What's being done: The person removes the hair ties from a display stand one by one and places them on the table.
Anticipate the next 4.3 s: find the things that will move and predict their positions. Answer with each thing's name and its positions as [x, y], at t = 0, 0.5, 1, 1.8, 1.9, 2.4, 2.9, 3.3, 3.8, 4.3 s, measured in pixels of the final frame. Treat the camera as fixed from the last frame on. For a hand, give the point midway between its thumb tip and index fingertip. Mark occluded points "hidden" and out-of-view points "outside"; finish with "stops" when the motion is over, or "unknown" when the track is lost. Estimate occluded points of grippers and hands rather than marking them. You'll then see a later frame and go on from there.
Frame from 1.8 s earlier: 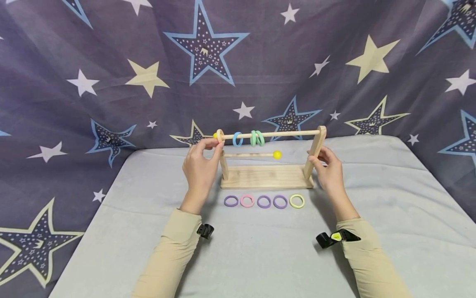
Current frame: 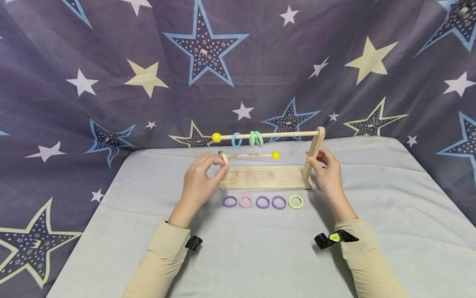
peach hair tie: [225, 160] [233, 164] [244, 175] [252, 184] [254, 186] [264, 190] [275, 199] [284, 204] [292, 211] [295, 215]
left hand: [221, 165] [227, 169] [236, 179] [245, 189] [246, 191] [254, 194] [266, 201] [274, 206] [284, 212] [286, 215]

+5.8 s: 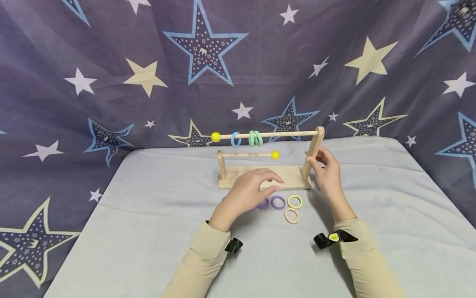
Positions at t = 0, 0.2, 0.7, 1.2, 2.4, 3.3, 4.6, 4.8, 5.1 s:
blue hair tie: [236, 139] [236, 139] [236, 139] [236, 139] [236, 139] [236, 138] [223, 138] [220, 137] [219, 137]
left hand: [276, 184] [272, 177] [257, 160] [240, 150] [228, 146] [232, 144] [218, 144] [215, 143] [214, 143]

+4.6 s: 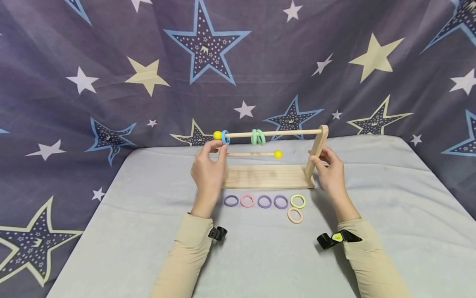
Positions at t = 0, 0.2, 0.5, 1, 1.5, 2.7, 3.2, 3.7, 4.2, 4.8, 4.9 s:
blue hair tie: [225, 137] [222, 137] [221, 136] [213, 137] [217, 147] [249, 188] [264, 202] [275, 211] [281, 214] stops
left hand: [220, 143] [217, 143] [216, 143] [210, 143] [216, 153] [238, 194] [252, 203] [265, 213] [271, 215] stops

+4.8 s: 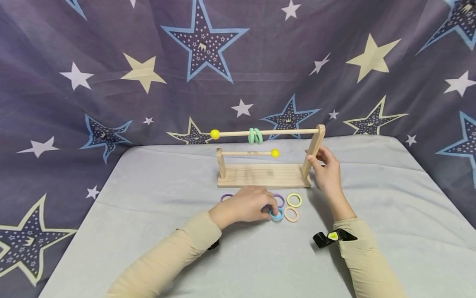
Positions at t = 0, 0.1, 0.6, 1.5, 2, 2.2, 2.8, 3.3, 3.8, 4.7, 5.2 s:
mint green hair tie: [251, 136] [251, 136] [251, 136] [251, 136] [251, 136] [251, 136] [251, 136] [253, 135] [251, 135] [232, 134] [223, 134]
left hand: [268, 217] [268, 216] [266, 206] [257, 172] [248, 158] [246, 154] [246, 143] [249, 142] [247, 142] [226, 141] [217, 141]

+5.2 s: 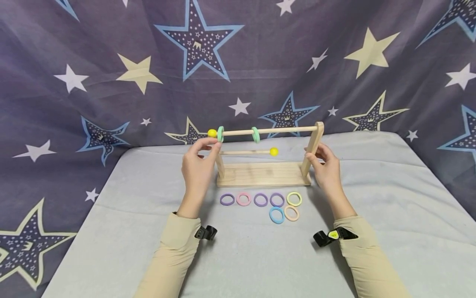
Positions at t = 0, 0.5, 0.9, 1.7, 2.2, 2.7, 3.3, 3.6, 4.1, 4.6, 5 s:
mint green hair tie: [220, 134] [215, 135] [209, 135] [208, 140] [221, 145] [232, 153] [251, 174] [256, 180] [263, 191] [262, 203] [261, 211]
left hand: [214, 141] [207, 141] [205, 141] [205, 147] [215, 153] [224, 160] [242, 180] [247, 185] [253, 195] [252, 206] [252, 213]

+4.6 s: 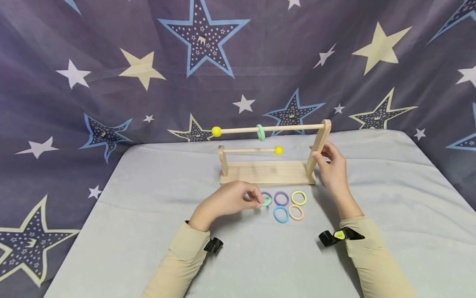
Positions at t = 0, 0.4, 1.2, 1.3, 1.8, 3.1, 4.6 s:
mint green hair tie: [266, 202] [266, 210] [265, 212] stops
left hand: [256, 205] [256, 212] [257, 215] [257, 215] [259, 206] [250, 167] [257, 140]

